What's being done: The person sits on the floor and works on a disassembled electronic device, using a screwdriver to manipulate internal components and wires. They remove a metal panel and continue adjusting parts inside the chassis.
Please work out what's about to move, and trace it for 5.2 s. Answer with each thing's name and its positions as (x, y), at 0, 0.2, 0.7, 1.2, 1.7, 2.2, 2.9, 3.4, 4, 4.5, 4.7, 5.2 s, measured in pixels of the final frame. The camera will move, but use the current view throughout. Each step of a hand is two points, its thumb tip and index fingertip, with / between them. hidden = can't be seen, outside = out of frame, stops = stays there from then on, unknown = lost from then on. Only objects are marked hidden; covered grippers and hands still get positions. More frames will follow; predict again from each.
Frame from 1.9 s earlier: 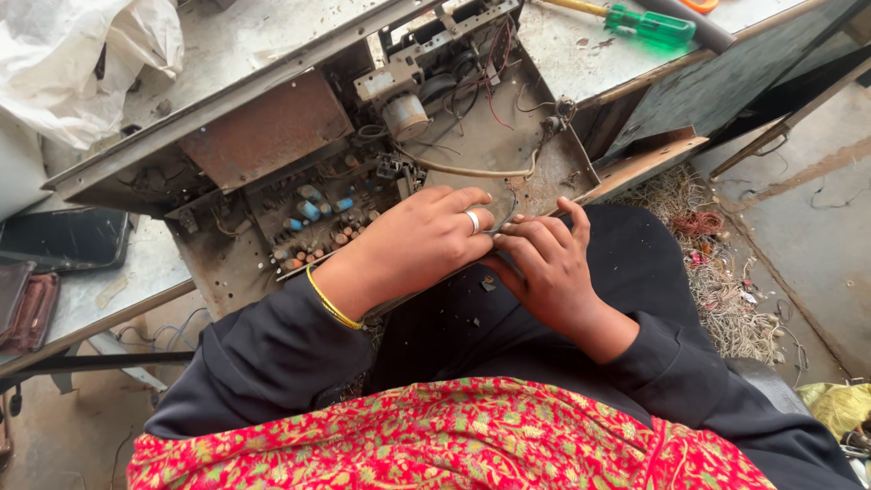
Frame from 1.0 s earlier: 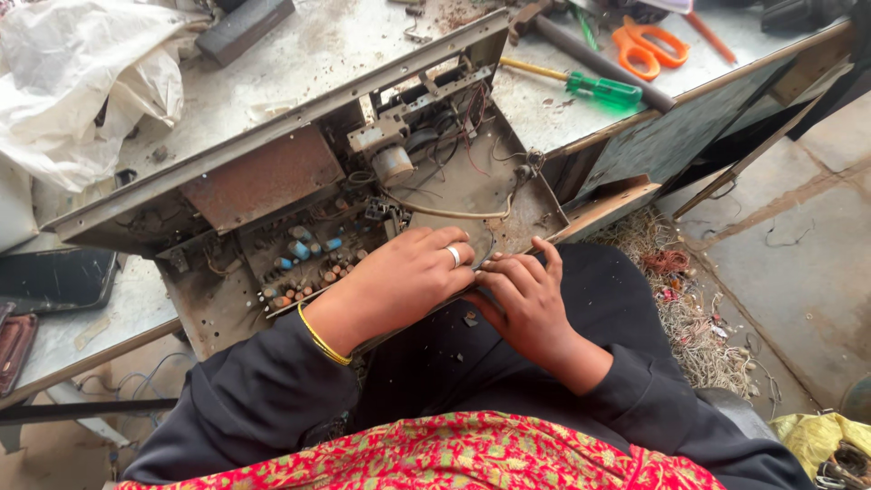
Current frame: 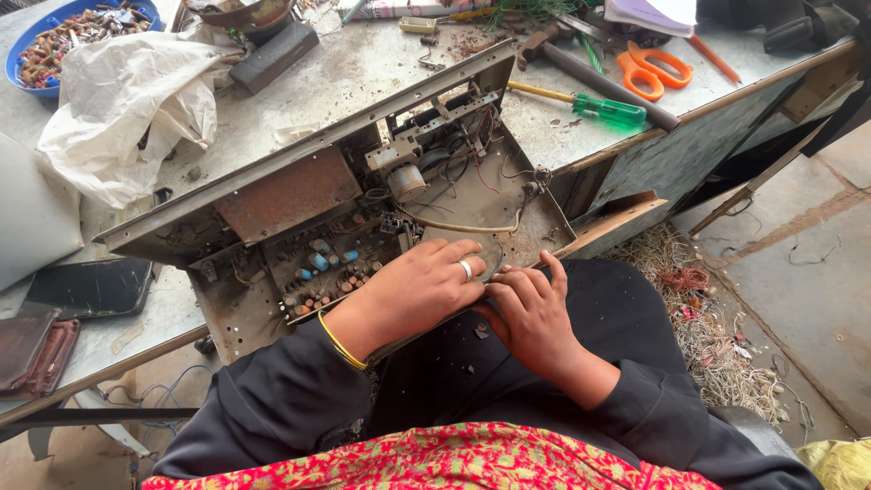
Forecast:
black metal panel with cutouts: (592, 234) (592, 233) (589, 234) (590, 234) (592, 233) (594, 233) (590, 235) (586, 235) (586, 234) (523, 274) (534, 267) (591, 237)
left hand: (464, 296)/(474, 285) (462, 296)/(471, 285) (462, 299)/(468, 291) (458, 299)/(470, 287) (459, 299)/(472, 286) (459, 297)/(468, 288) (460, 300)/(470, 286) (460, 298)/(471, 286) (455, 297)/(467, 288) (455, 302)/(458, 300) stops
right hand: (482, 307)/(487, 286) (480, 307)/(487, 287) (475, 307)/(484, 287) (472, 307)/(482, 286) (472, 309)/(482, 288) (474, 308)/(486, 288) (472, 310)/(482, 289) (470, 309)/(480, 289) (469, 310)/(480, 291) (528, 257)/(540, 236) (579, 182)/(591, 169) (504, 326)/(507, 291)

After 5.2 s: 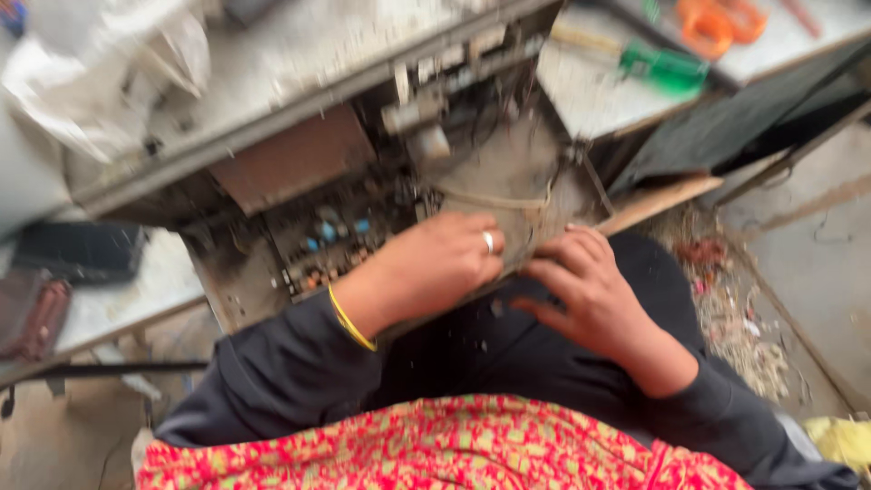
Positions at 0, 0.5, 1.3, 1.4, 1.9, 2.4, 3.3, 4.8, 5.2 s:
black metal panel with cutouts: (626, 215) (625, 215) (628, 211) (632, 210) (639, 200) (636, 203) (637, 203) (633, 207) (633, 213)
right hand: (521, 304)/(527, 268) (509, 283)/(522, 261) (506, 286)/(518, 263) (504, 283)/(514, 264) (511, 286)/(522, 268) (510, 284)/(521, 267) (504, 284)/(519, 266) (485, 290)/(501, 272) (498, 287)/(514, 266)

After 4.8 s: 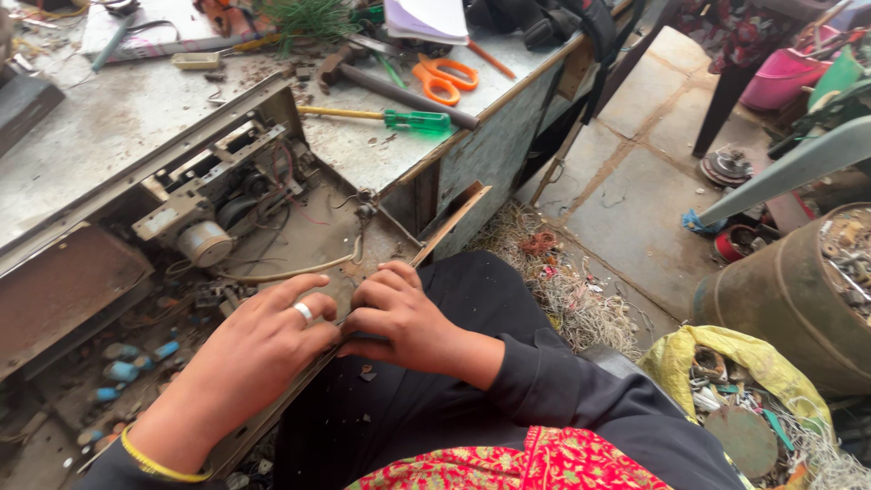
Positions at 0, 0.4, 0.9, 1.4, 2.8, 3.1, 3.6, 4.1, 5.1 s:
open metal device chassis: (157, 293) (133, 312) (139, 311) (140, 314) (140, 308) (136, 309) (131, 315) (132, 326) (132, 326)
black metal panel with cutouts: (438, 234) (438, 239) (436, 238) (436, 240) (438, 237) (437, 241) (440, 245) (418, 267) (408, 332)
left hand: (317, 346)/(328, 335) (322, 343)/(329, 337) (328, 337)/(336, 332) (332, 345)/(333, 337) (333, 343)/(332, 336) (325, 340)/(324, 326) (313, 349)/(316, 329) outside (359, 411)/(367, 380)
right hand: (344, 354)/(353, 331) (356, 347)/(362, 321) (355, 345)/(361, 320) (358, 345)/(361, 322) (355, 345)/(360, 322) (355, 347)/(360, 323) (354, 341)/(352, 317) (361, 342)/(360, 328) (407, 374)/(384, 368)

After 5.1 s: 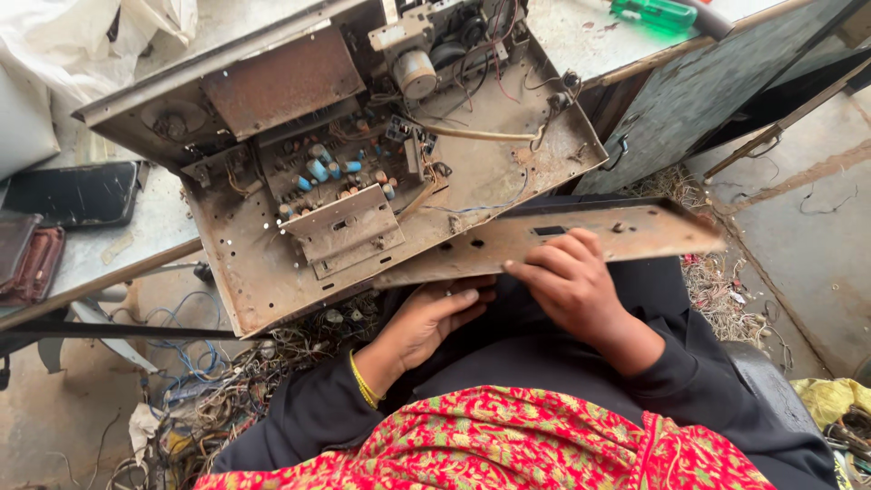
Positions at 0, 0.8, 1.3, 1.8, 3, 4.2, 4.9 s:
black metal panel with cutouts: (544, 242) (676, 158) (773, 249) (704, 222) (557, 268) (578, 301) (567, 314)
left hand: (468, 295)/(481, 274) (484, 283)/(488, 244) (525, 169)/(614, 183) (568, 250)/(618, 199) (458, 304)/(463, 264) (536, 277)/(536, 260) (535, 275)/(540, 257)
right hand: (527, 280)/(510, 265) (768, 190)/(779, 193) (740, 268)/(743, 276) (693, 292)/(713, 267) (600, 298)/(602, 270) (587, 285)/(594, 266) (581, 296)/(590, 273)

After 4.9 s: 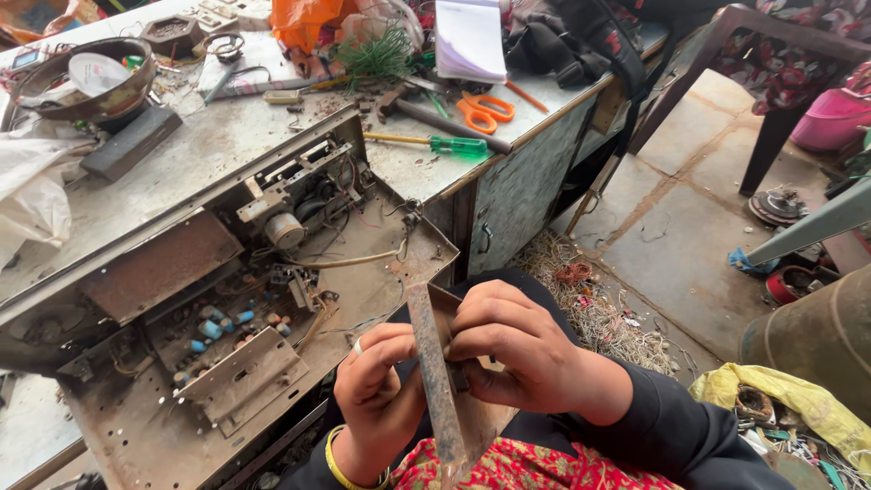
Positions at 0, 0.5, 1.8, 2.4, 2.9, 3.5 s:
black metal panel with cutouts: (456, 388) (439, 338) (683, 185) (739, 242) (706, 234) (642, 271)
left hand: (428, 362)/(424, 347) (407, 328)/(398, 306) (444, 354)/(451, 324) (414, 370)/(423, 346) (463, 362)/(473, 334) (457, 368)/(463, 331)
right hand: (459, 369)/(453, 348) (478, 404)/(473, 321) (723, 190)/(731, 187) (864, 224)/(867, 221) outside (737, 215)/(736, 216)

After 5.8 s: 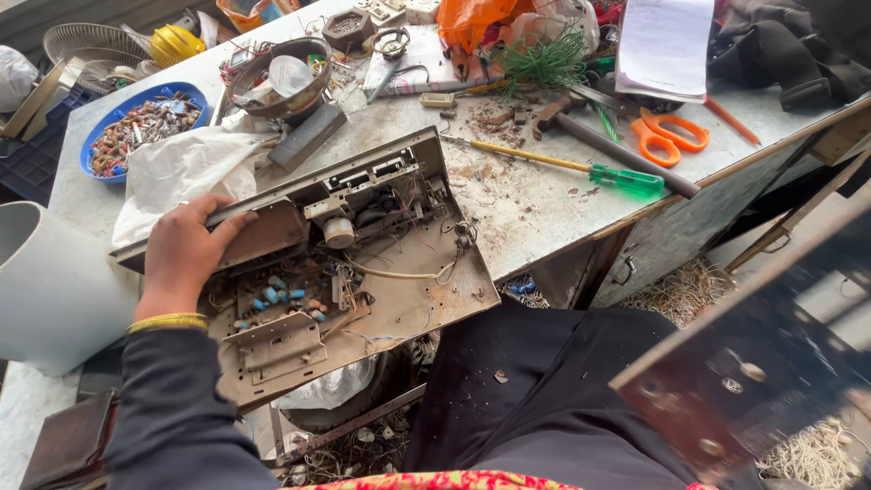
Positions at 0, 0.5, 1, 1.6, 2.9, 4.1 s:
open metal device chassis: (310, 259) (298, 269) (298, 269) (262, 276) (281, 227) (281, 227)
black metal panel with cutouts: hidden (578, 203) (498, 234) (410, 230) (470, 285) (482, 268)
green-handled screwdriver: (578, 169) (578, 169) (578, 169) (578, 169) (598, 161) (579, 150)
dark-handled hammer: (612, 150) (612, 150) (612, 150) (612, 150) (612, 150) (612, 123)
left hand: (258, 210)/(232, 195) (446, 404)/(446, 329) (448, 387)/(459, 361) (328, 436)/(338, 392) (371, 415)/(382, 371) (410, 414)/(342, 383)

